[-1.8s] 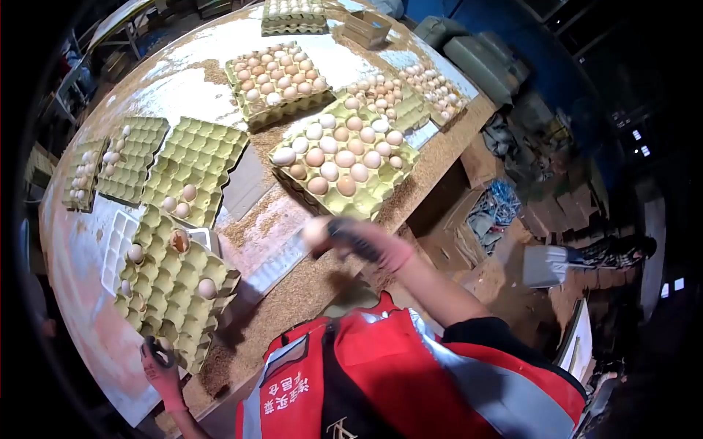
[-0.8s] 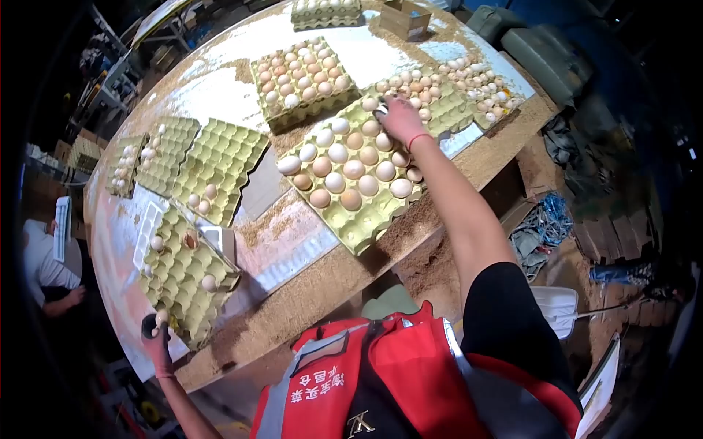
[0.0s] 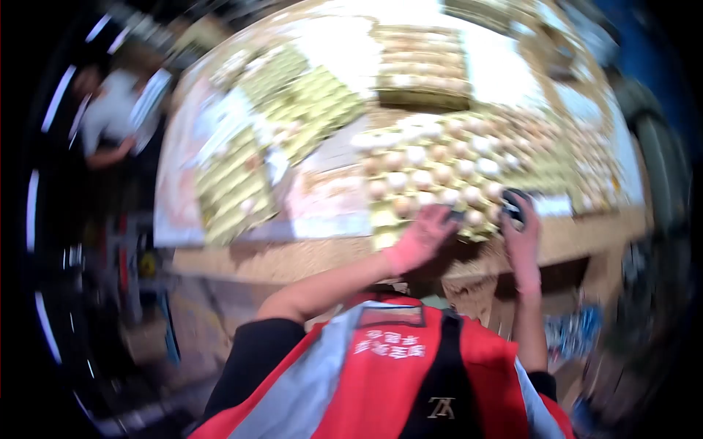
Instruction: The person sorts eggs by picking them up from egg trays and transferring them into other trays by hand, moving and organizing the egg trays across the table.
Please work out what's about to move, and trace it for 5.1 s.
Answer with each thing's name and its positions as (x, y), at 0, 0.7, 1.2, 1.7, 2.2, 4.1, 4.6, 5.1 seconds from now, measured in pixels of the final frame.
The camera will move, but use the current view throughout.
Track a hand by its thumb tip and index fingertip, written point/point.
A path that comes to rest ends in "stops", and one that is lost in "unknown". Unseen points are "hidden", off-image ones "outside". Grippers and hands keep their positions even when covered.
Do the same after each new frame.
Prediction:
off-white egg: hidden (296, 290) (296, 290) (298, 300) (269, 291) hidden hidden hidden
white egg: (206, 168) (206, 168) (206, 168) (206, 168) (206, 168) (210, 186) hidden hidden
broken pale egg: (224, 150) (224, 150) (224, 150) (224, 150) (224, 150) (240, 175) (438, 229) (248, 186)
left hand: (444, 237)/(457, 217) (283, 325)/(282, 312) (307, 346)/(300, 343) (308, 341)/(303, 339) (263, 324)/(262, 318) (198, 185)/(211, 181) (365, 231)/(371, 211) (196, 225)/(187, 222)
right hand: (504, 214)/(508, 194) (279, 328)/(261, 320) (288, 305)/(288, 303) (296, 305)/(297, 303) (256, 297)/(263, 286) (231, 178)/(228, 168) (438, 243)/(438, 215) (227, 201)/(236, 179)

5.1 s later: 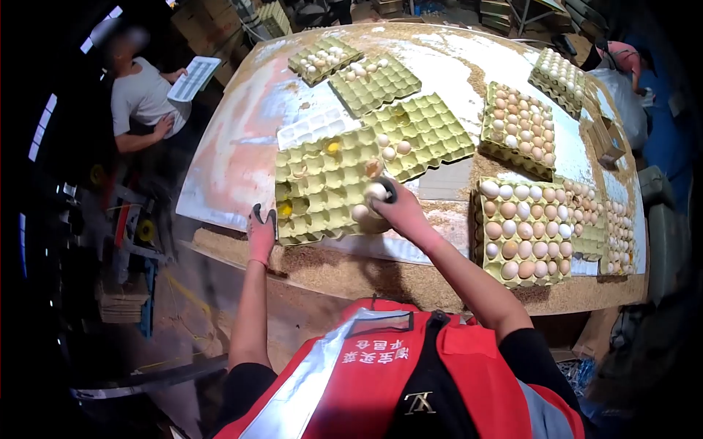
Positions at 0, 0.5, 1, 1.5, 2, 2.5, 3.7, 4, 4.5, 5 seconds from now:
yolk-stained green egg tray: (327, 187) (326, 189) (330, 192) (335, 186) (453, 176) (620, 241) (627, 238) stops
broken pale egg: (376, 192) (639, 238) stops
pinkish egg: (360, 213) (358, 204) (503, 268) (487, 268) hidden hidden hidden hidden hidden hidden
left hand: (270, 212)/(256, 205) (278, 204)/(278, 203) (285, 202)/(285, 204) (286, 201)/(288, 197) (386, 172)/(387, 160) (623, 223)/(617, 210) (520, 131)/(513, 124) (501, 100)/(499, 94) (507, 90)/(504, 83) (496, 136)/(504, 124)
right hand: (370, 202)/(377, 181) (358, 221)/(354, 201) (493, 269)/(514, 253) (383, 185)/(390, 174) (521, 222)/(535, 202) (638, 282)/(641, 276) (569, 140)/(563, 138) (529, 96)/(525, 93) (525, 94)/(525, 90) (570, 136)/(567, 131)

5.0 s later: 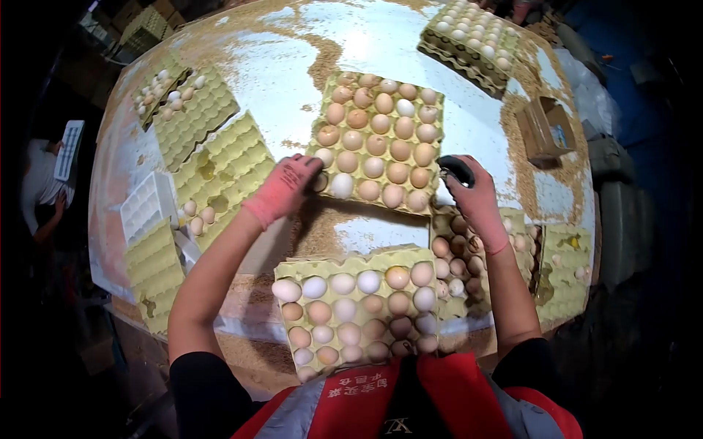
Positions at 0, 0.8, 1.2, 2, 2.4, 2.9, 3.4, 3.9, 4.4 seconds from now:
green tray full of brown eggs: (377, 140) (377, 140) (377, 140) (378, 142) (391, 135) (380, 234) (353, 327) (352, 327) (351, 311)
cracked brown egg: (319, 182) (377, 214) (487, 296) hidden hidden hidden hidden hidden hidden
left hand: (306, 191)/(318, 167) (384, 218)/(384, 209) (495, 304)/(487, 285) (345, 119)/(341, 133) (347, 124)/(353, 127) (278, 272)/(290, 232) (306, 384)/(308, 362) (298, 365)/(273, 349) (270, 329)/(252, 304)
right hand: (448, 178)/(445, 164) (503, 330)/(515, 308) (492, 302)/(505, 283) (437, 133)/(430, 140) (459, 119)/(451, 115) (513, 260)/(515, 225) (424, 346)/(428, 322) (409, 385)/(418, 375) (465, 330)/(479, 303)

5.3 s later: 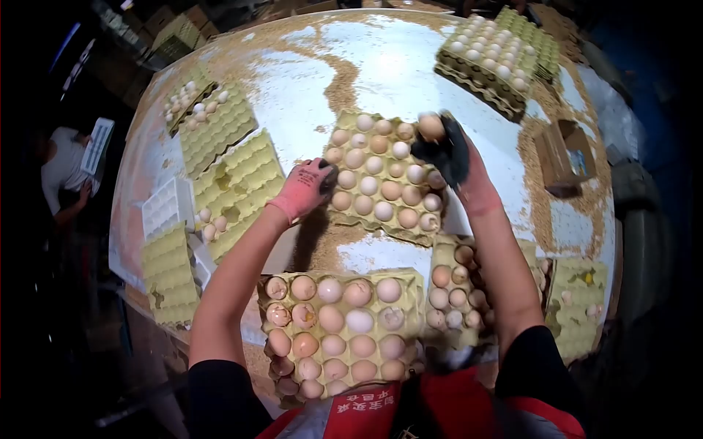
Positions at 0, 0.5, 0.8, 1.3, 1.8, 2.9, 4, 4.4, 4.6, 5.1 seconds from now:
sparsely filled green egg tray: (216, 126) (216, 126) (216, 126) (216, 126) (216, 126) (216, 126) (216, 126) (216, 126) (216, 126) (198, 111)
brown egg: (431, 126) (495, 375) (516, 321) hidden hidden hidden hidden hidden hidden hidden
left hand: (327, 190)/(331, 173) (331, 165)/(324, 155) (336, 176)/(318, 168) (331, 176)/(319, 167) (342, 178)/(320, 164) (291, 188)/(292, 178) (143, 306)/(133, 292) (143, 272)/(134, 256) (136, 200)/(136, 186) (167, 119)/(175, 115)
right hand: (446, 120)/(424, 121) (495, 379)/(505, 364) (511, 326)/(529, 317) (439, 235)/(445, 214) (433, 171)/(434, 155) (420, 197)/(418, 178) (325, 210)/(320, 186) (285, 152)/(293, 139) (239, 122)/(253, 106) (231, 84)/(234, 83)

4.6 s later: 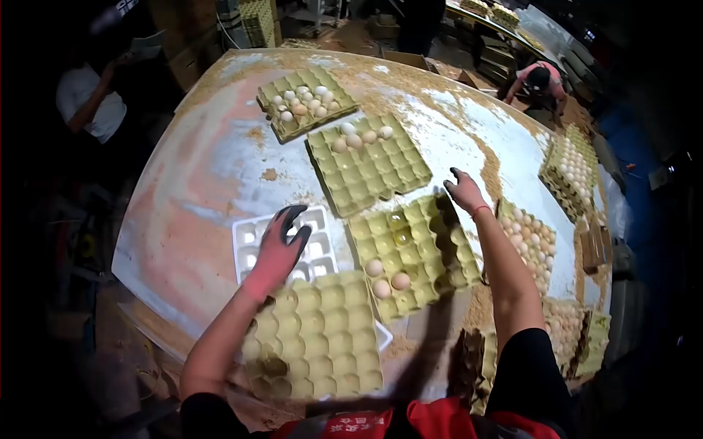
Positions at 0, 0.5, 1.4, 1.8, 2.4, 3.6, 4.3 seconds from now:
sparsely filled green egg tray: (368, 162) (380, 140) (357, 378) (396, 365) (432, 389) (436, 385) (463, 426)
small white egg: (386, 132) (386, 132) (472, 370) (576, 398) (575, 377) (550, 364) (550, 364)
tan egg: (369, 136) (369, 136) (369, 136) (369, 136) (369, 136) (369, 136) (500, 424)
left hand: (306, 232)/(302, 209) (334, 127)/(337, 126) (274, 396)/(284, 380) (307, 407)/(311, 384) outside/(384, 430) (396, 435)/(391, 415) outside/(417, 438)
right hand: (447, 183)/(454, 170) (439, 137)/(434, 134) (490, 399)/(474, 380) (572, 402)/(579, 392) (578, 383)/(581, 372) (564, 366)/(570, 360) (500, 427)/(507, 418)

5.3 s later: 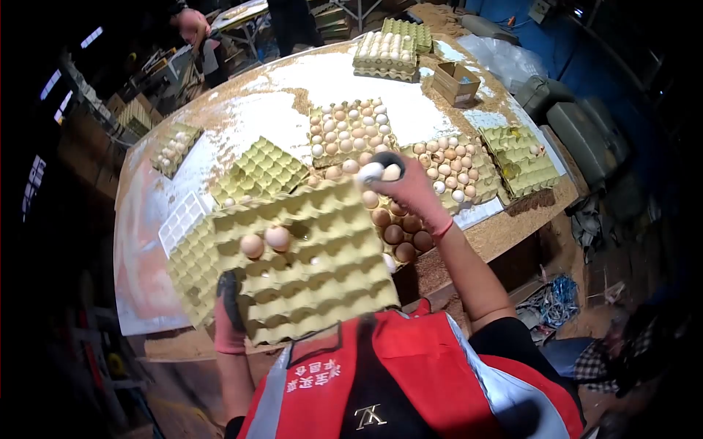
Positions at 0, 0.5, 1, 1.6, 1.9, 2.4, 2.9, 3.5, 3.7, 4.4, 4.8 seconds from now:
sparsely filled green egg tray: (308, 261) (263, 283) (251, 293) (249, 311) (255, 307) (259, 259) (384, 207) (366, 215) (370, 217) (369, 216) (365, 212)
tan egg: (391, 172) (394, 220) (350, 239) hidden hidden hidden hidden hidden hidden hidden hidden
large white egg: (370, 172) (388, 188) (388, 188) (388, 188) (388, 188) (388, 188) hidden hidden hidden hidden hidden
pink-brown egg: (277, 237) (277, 237) (277, 237) (223, 288) (273, 278) (398, 245) (491, 188) (455, 167) (423, 150) (536, 131) hidden
light brown egg: (252, 245) (252, 245) (252, 245) (252, 245) (201, 302) (383, 272) (500, 211) (465, 181) (437, 163) stops
left hand: (238, 290)/(234, 272) (206, 330)/(211, 315) (206, 335)/(204, 322) (185, 336)/(194, 327) (192, 330)/(198, 319) (200, 300)/(208, 284) (341, 219)/(338, 207) (315, 228)/(315, 228) (311, 225)/(291, 215) (316, 234)/(299, 226) (312, 226)/(304, 218)
right hand: (369, 186)/(373, 164) (381, 220)/(383, 211) (297, 271)/(283, 251) (193, 311)/(184, 290) (202, 310)/(194, 295) (409, 268)/(394, 239) (519, 187)/(504, 186) (481, 157)/(466, 159) (450, 145)/(439, 147) (541, 134)/(535, 130) (456, 167)/(450, 162)

